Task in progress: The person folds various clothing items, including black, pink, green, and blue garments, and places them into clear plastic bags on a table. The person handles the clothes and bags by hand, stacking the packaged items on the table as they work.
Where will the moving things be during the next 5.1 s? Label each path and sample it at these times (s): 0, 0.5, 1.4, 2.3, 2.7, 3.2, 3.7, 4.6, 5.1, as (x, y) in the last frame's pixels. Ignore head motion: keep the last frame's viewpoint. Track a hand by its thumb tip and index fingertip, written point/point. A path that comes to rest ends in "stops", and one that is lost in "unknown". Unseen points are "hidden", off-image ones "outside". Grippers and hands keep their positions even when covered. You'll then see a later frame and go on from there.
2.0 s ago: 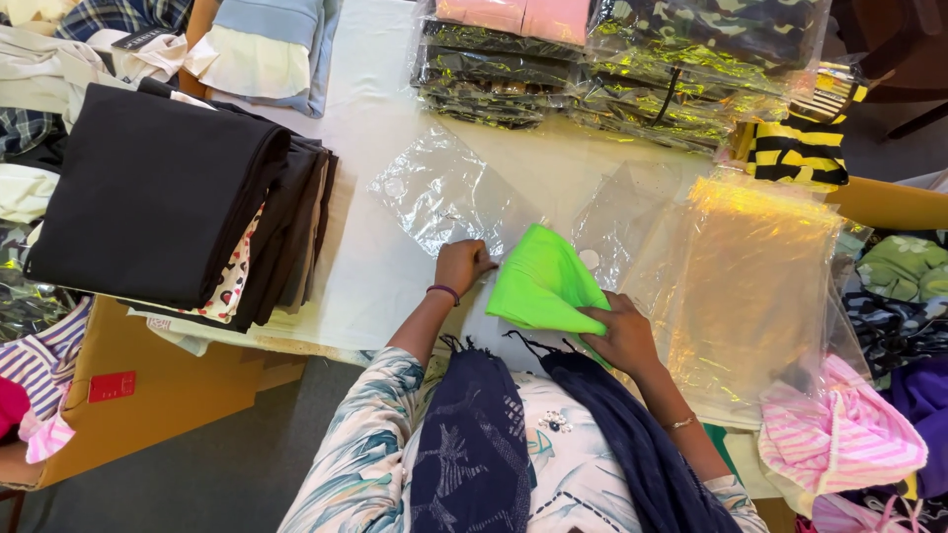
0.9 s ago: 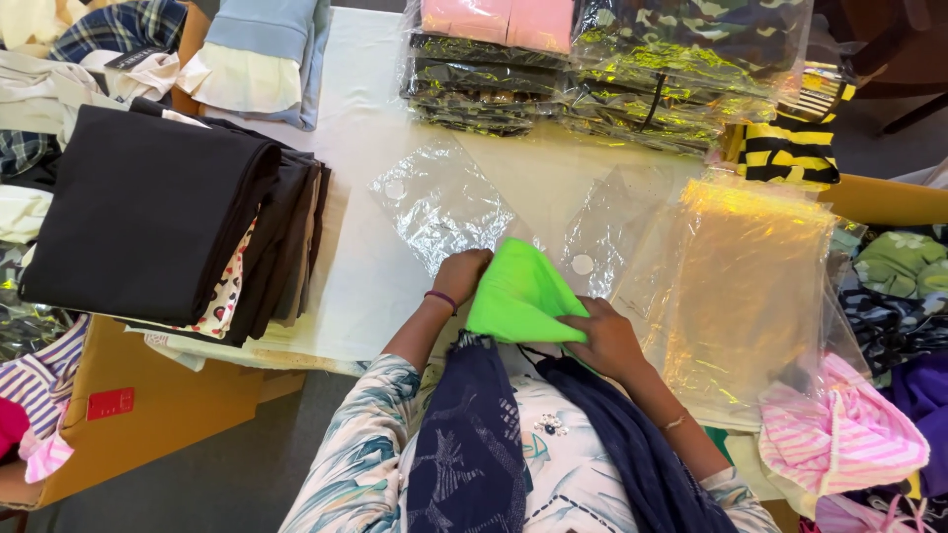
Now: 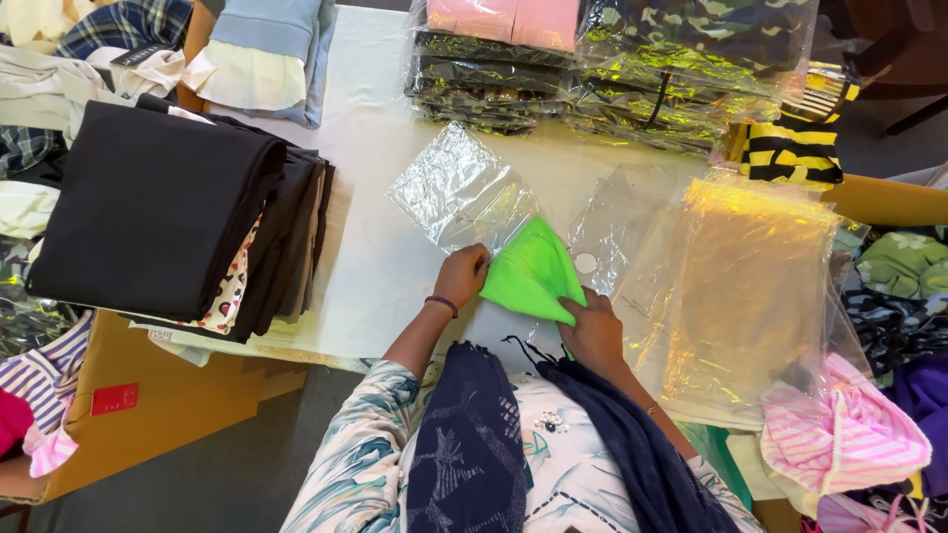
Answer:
neon green garment: (533, 274) (536, 291) (749, 278) (632, 264) (719, 255) (657, 278) (604, 289) (550, 254) (562, 267)
clear plastic bag: (464, 192) (461, 196) (473, 231) (508, 237) (493, 228) (442, 206) (419, 218) (427, 250) (404, 222)
left hand: (484, 266)/(486, 256) (480, 262)/(480, 260) (552, 304)/(556, 294) (486, 232)/(497, 225) (427, 237)/(418, 228) (489, 274)/(480, 256) (471, 249)/(470, 251) (411, 274)/(339, 254) (379, 261)/(381, 245)
right hand: (559, 322)/(560, 300) (571, 327)/(567, 311) (740, 299)/(744, 292) (650, 308)/(650, 304) (709, 304)/(711, 290) (663, 318)/(660, 312) (617, 323)/(614, 306) (575, 315)/(570, 290) (581, 319)/(581, 298)

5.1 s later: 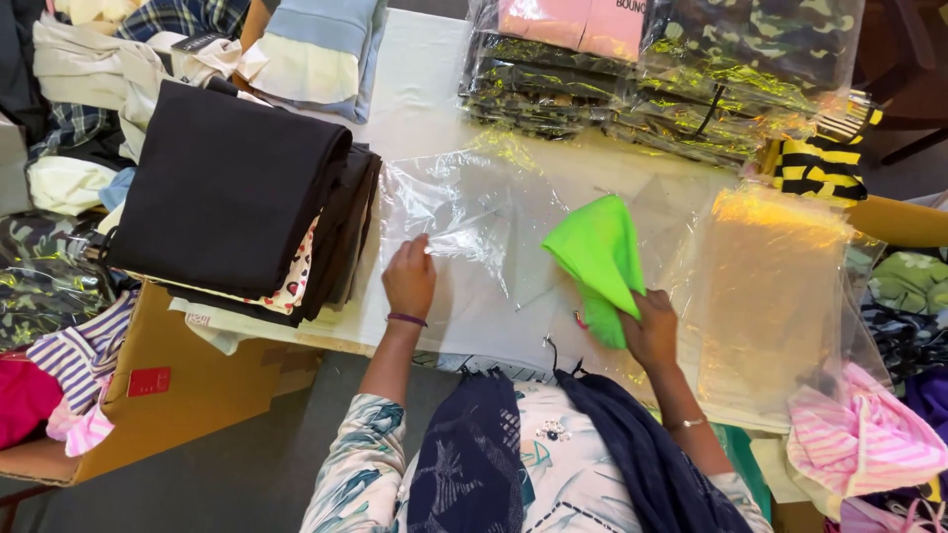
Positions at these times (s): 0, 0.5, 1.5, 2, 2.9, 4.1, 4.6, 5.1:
neon green garment: (600, 262) (560, 306) (543, 235) (550, 232) (543, 222) (540, 222) (570, 260) outside
clear plastic bag: (449, 215) (488, 212) (535, 237) (550, 239) (544, 236) (539, 228) (570, 260) outside
left hand: (423, 252)/(425, 236) (508, 255)/(514, 250) (586, 303)/(594, 281) (559, 325)/(579, 300) (505, 316)/(526, 298) (464, 235)/(476, 222) (537, 240)/(524, 207) outside
right hand: (619, 313)/(619, 293) (607, 356)/(595, 330) (565, 288)/(588, 254) (544, 304)/(543, 264) (618, 302)/(607, 285) (609, 224)/(607, 217) (646, 172)/(637, 185) (606, 277)/(616, 253)

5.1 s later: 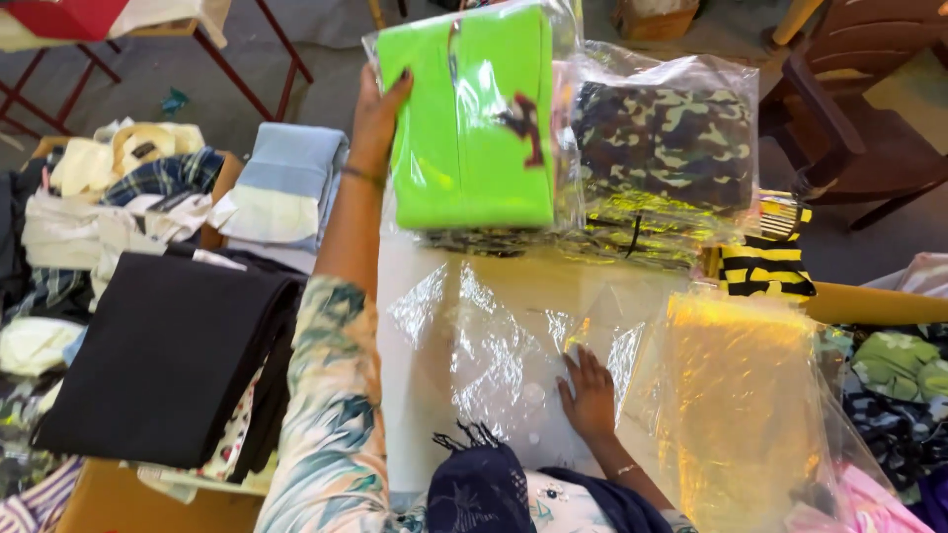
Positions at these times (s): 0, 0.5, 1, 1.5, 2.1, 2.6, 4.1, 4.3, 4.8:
neon green garment: (468, 118) (489, 118) (497, 121) stops
light blue and white garment: (281, 188) (281, 188) (281, 188) (281, 188) (281, 188) (295, 166) (437, 354) (458, 334) (488, 330)
clear plastic bag: (471, 121) (488, 122) (497, 124) stops
clear plastic bag: hidden hidden hidden (722, 381) (539, 317) (518, 274) (460, 395) stops
left hand: (409, 73)/(398, 52) (457, 69)/(446, 50) (440, 106)/(420, 74) (390, 342)/(385, 326) (352, 258)/(342, 257) (301, 219)/(314, 238) (486, 437)/(496, 411) (439, 381)/(451, 359) (483, 373)/(461, 348)
right hand: (560, 378)/(568, 352) (558, 376)/(563, 353) (576, 370)/(583, 344) (723, 403)/(726, 401) (534, 367)/(546, 339) (507, 380)/(524, 340) (493, 362)/(512, 302) (524, 352)/(539, 280) (513, 357)/(521, 327)

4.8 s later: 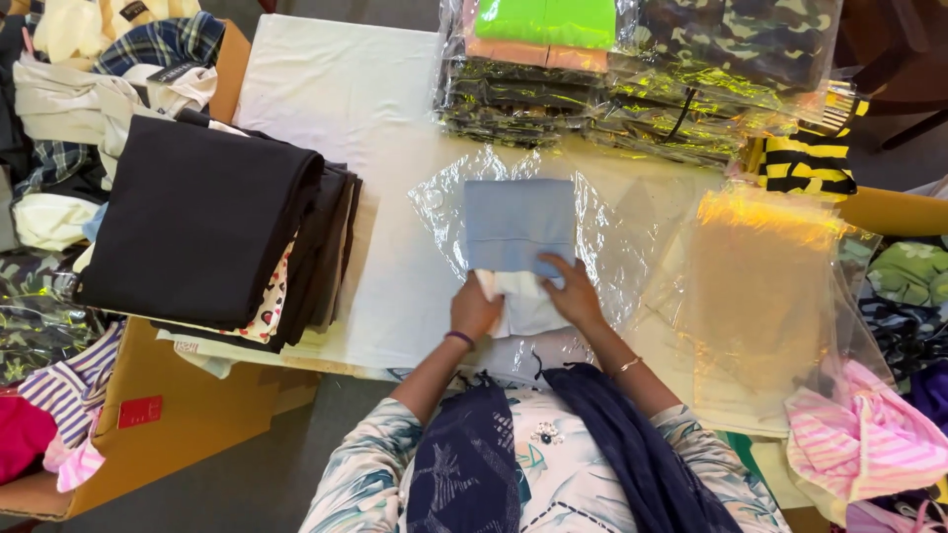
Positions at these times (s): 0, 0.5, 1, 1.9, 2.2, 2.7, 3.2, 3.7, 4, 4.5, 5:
light blue and white garment: (518, 252) (566, 247) (726, 259) (573, 348) (577, 344) (596, 331) (583, 326) (577, 310) (564, 306) (521, 226) (537, 237)
clear plastic bag: (533, 252) (533, 252) (511, 227) (498, 223) (509, 224) (519, 232) (516, 232) (510, 245) (505, 243) (525, 239) (532, 241)
left hand: (506, 298)/(483, 273) (534, 299)/(537, 292) (511, 291)/(511, 256) (551, 273)/(552, 271) (559, 286)/(567, 281) (546, 296)/(553, 287) (522, 295)/(527, 288) (560, 312)/(561, 307) (563, 295)/(574, 261) (625, 354)/(649, 316) (542, 320)/(530, 264)
right hand: (538, 282)/(546, 254) (560, 291)/(589, 259) (683, 309)/(723, 284) (620, 421)/(607, 373) (623, 412)/(609, 366) (607, 394)/(625, 347) (596, 387)/(617, 344) (595, 376)/(600, 331) (591, 379)/(583, 331) (550, 320)/(564, 278) (553, 309)/(557, 268)

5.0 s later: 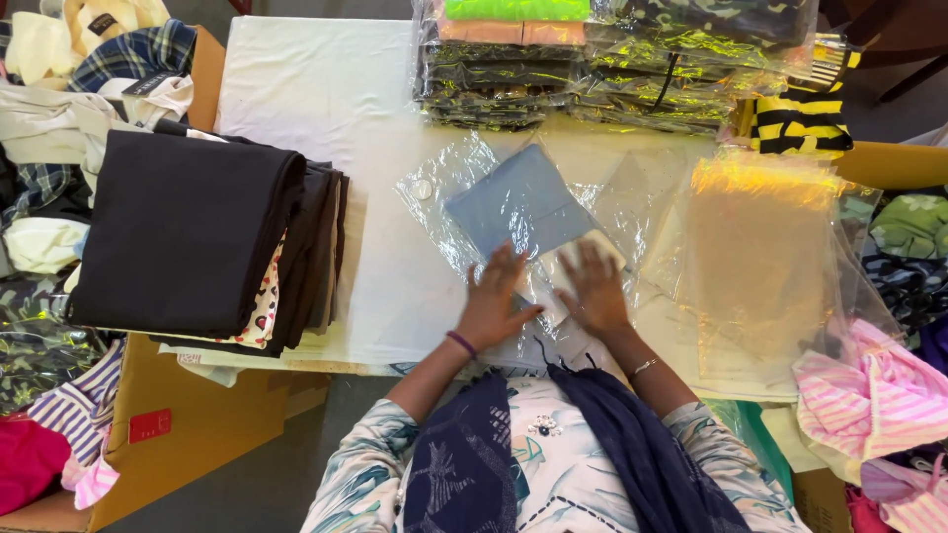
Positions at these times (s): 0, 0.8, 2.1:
light blue and white garment: (530, 225) (566, 241) (551, 356)
clear plastic bag: (526, 230) (566, 241) (552, 352)
left hand: (541, 308)/(525, 253) (519, 235)/(517, 229) (459, 315)/(485, 321)
right hand: (553, 296)/(553, 255) (635, 294)/(712, 225) (630, 393)/(626, 348)

